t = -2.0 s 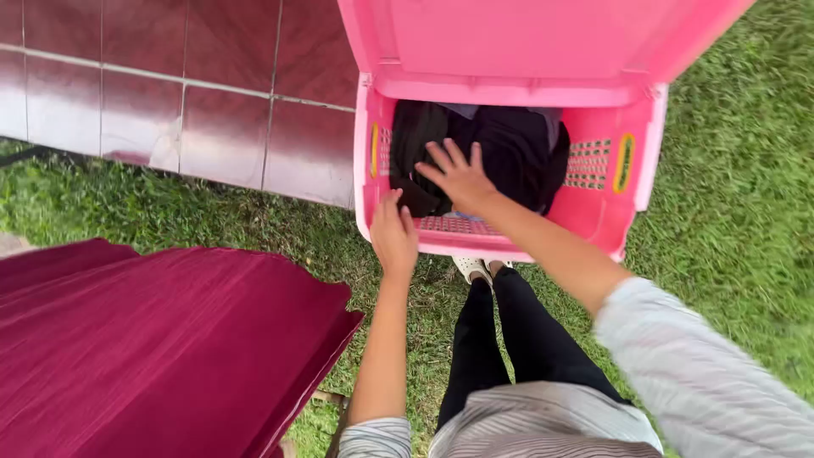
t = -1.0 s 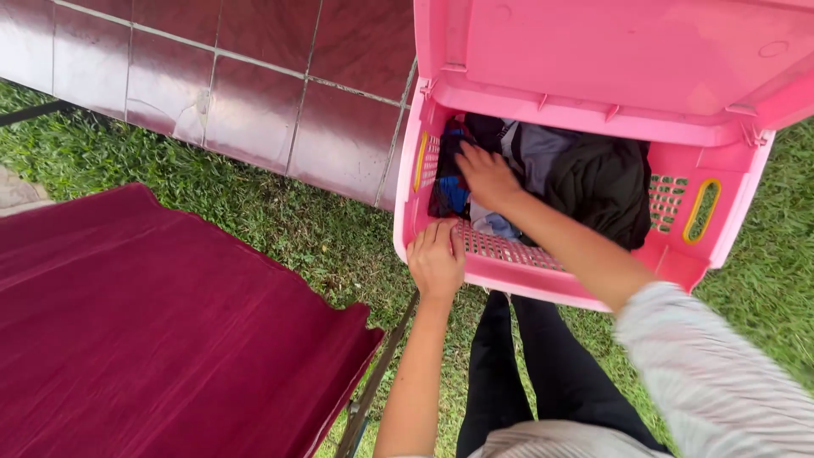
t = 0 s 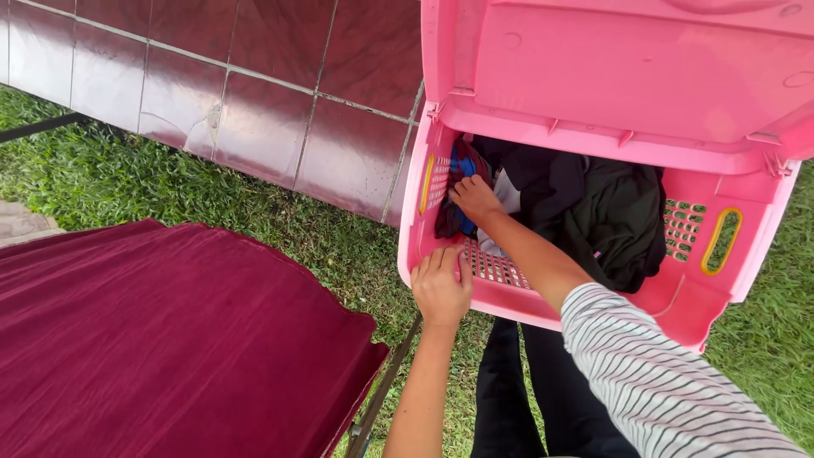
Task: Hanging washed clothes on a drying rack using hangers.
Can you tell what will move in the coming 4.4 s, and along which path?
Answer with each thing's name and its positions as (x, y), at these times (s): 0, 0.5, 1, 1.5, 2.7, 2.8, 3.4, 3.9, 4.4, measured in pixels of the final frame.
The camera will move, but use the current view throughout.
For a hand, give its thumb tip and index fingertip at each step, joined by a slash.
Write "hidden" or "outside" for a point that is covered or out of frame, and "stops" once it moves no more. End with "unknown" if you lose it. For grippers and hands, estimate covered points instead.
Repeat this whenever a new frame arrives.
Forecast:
blue, maroon and grey striped shirt: (463, 181) (500, 201) hidden hidden hidden hidden hidden outside outside
left hand: (463, 255)/(460, 252) (479, 228)/(440, 230) (516, 294)/(534, 292) (684, 441)/(640, 392) outside (713, 451)/(769, 444) outside/(436, 447) outside outside
right hand: (469, 203)/(454, 190) (484, 245)/(488, 202) (626, 234)/(574, 221) (634, 372)/(630, 293) (655, 372)/(635, 360) (666, 331)/(642, 323) outside/(423, 327) outside outside

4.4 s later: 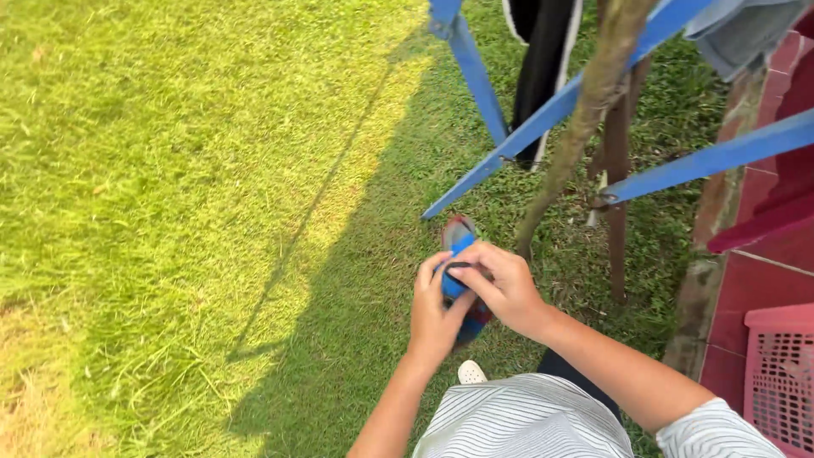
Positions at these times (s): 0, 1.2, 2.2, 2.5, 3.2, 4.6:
blue, maroon and grey striped shirt: (462, 280) (348, 86) (354, 24) (348, 21) outside outside
left hand: (478, 291)/(464, 260) (358, 91)/(353, 83) (336, 4)/outside (351, 7)/outside outside outside
right hand: (457, 271)/(455, 270) (336, 72)/(342, 52) (377, 75)/(388, 47) outside outside outside

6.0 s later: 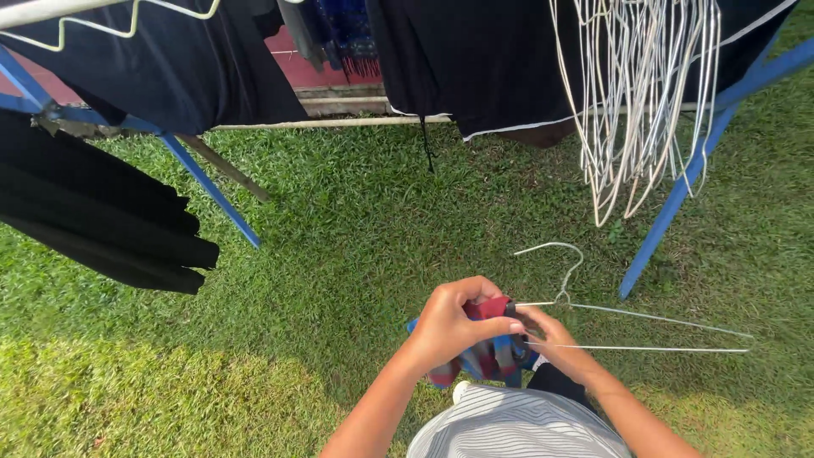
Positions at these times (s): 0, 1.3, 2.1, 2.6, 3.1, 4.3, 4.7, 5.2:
blue, maroon and grey striped shirt: (481, 346) (391, 265) (730, 307) outside (758, 122) (710, 24) (748, 24) (748, 24)
white wire hanger: (579, 324) (446, 299) (629, 296) (811, 204) (785, 4) (487, 124) hidden hidden
left hand: (514, 329)/(502, 314) (377, 292)/(379, 286) (583, 262)/(582, 257) (681, 183)/(689, 162) (644, 12)/(643, 9) (578, 277)/(560, 245) (608, 326)/(588, 320) (588, 246)/(590, 256)
right hand: (523, 342)/(511, 310) (615, 318)/(616, 306) outside outside outside (697, 239)/(694, 215) (771, 202)/(759, 203) (747, 185)/(730, 188)

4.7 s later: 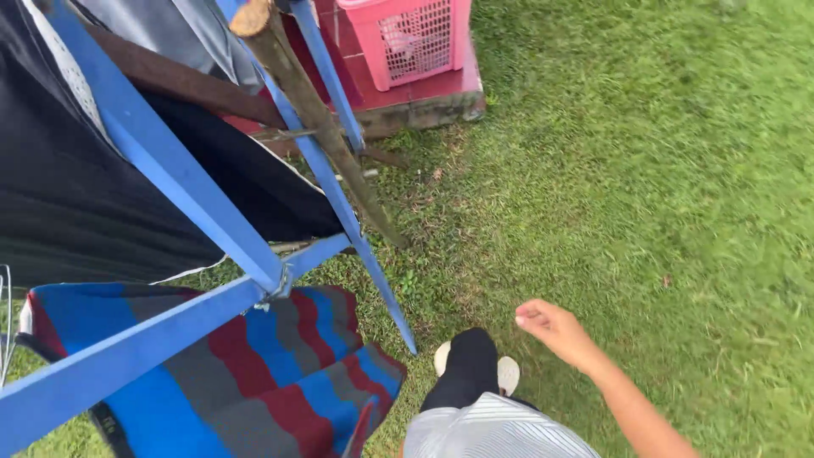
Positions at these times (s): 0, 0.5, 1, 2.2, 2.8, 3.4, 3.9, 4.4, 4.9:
dark green pants: hidden hidden (357, 76) (382, 157) (371, 89) (274, 145) (270, 283) outside outside
left hand: (428, 448)/(413, 441) (409, 341)/(418, 345) (372, 180)/(374, 180) (306, 182)/(305, 180) (333, 149)/(336, 163) (301, 213)/(303, 205) (270, 291)/(251, 338) outside outside
right hand: (522, 324)/(519, 316) (503, 300)/(495, 296) (461, 227)/(463, 226) (410, 202)/(396, 196) (423, 136)/(420, 123) (360, 162)/(329, 140) (299, 283)/(274, 285) outside outside

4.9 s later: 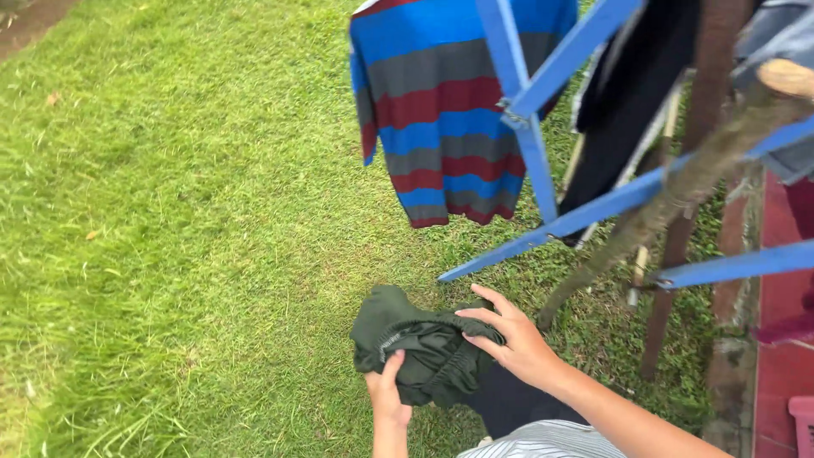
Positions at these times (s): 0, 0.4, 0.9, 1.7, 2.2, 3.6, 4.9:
dark green pants: (422, 350) (285, 238) (258, 2) outside outside outside outside
left hand: (398, 355)/(384, 338) (307, 273)/(265, 268) (267, 42)/(232, 26) outside outside outside outside
right hand: (472, 340)/(459, 317) (363, 241)/(358, 228) outside outside outside (545, 82)/(567, 83) outside

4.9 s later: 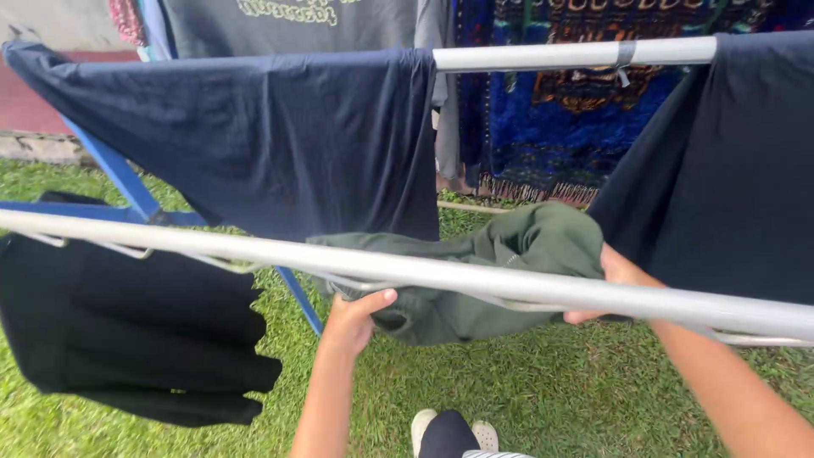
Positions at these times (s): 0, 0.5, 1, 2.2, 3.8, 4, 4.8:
dark green pants: (471, 274) (538, 176) (502, 123) (479, 132) (595, 136) (566, 137) (506, 149)
left hand: (392, 297)/(378, 270) (390, 155)/(351, 129) (401, 21)/(422, 22) outside/(388, 3) (434, 7)/outside (411, 11)/outside (522, 360)/(530, 352)

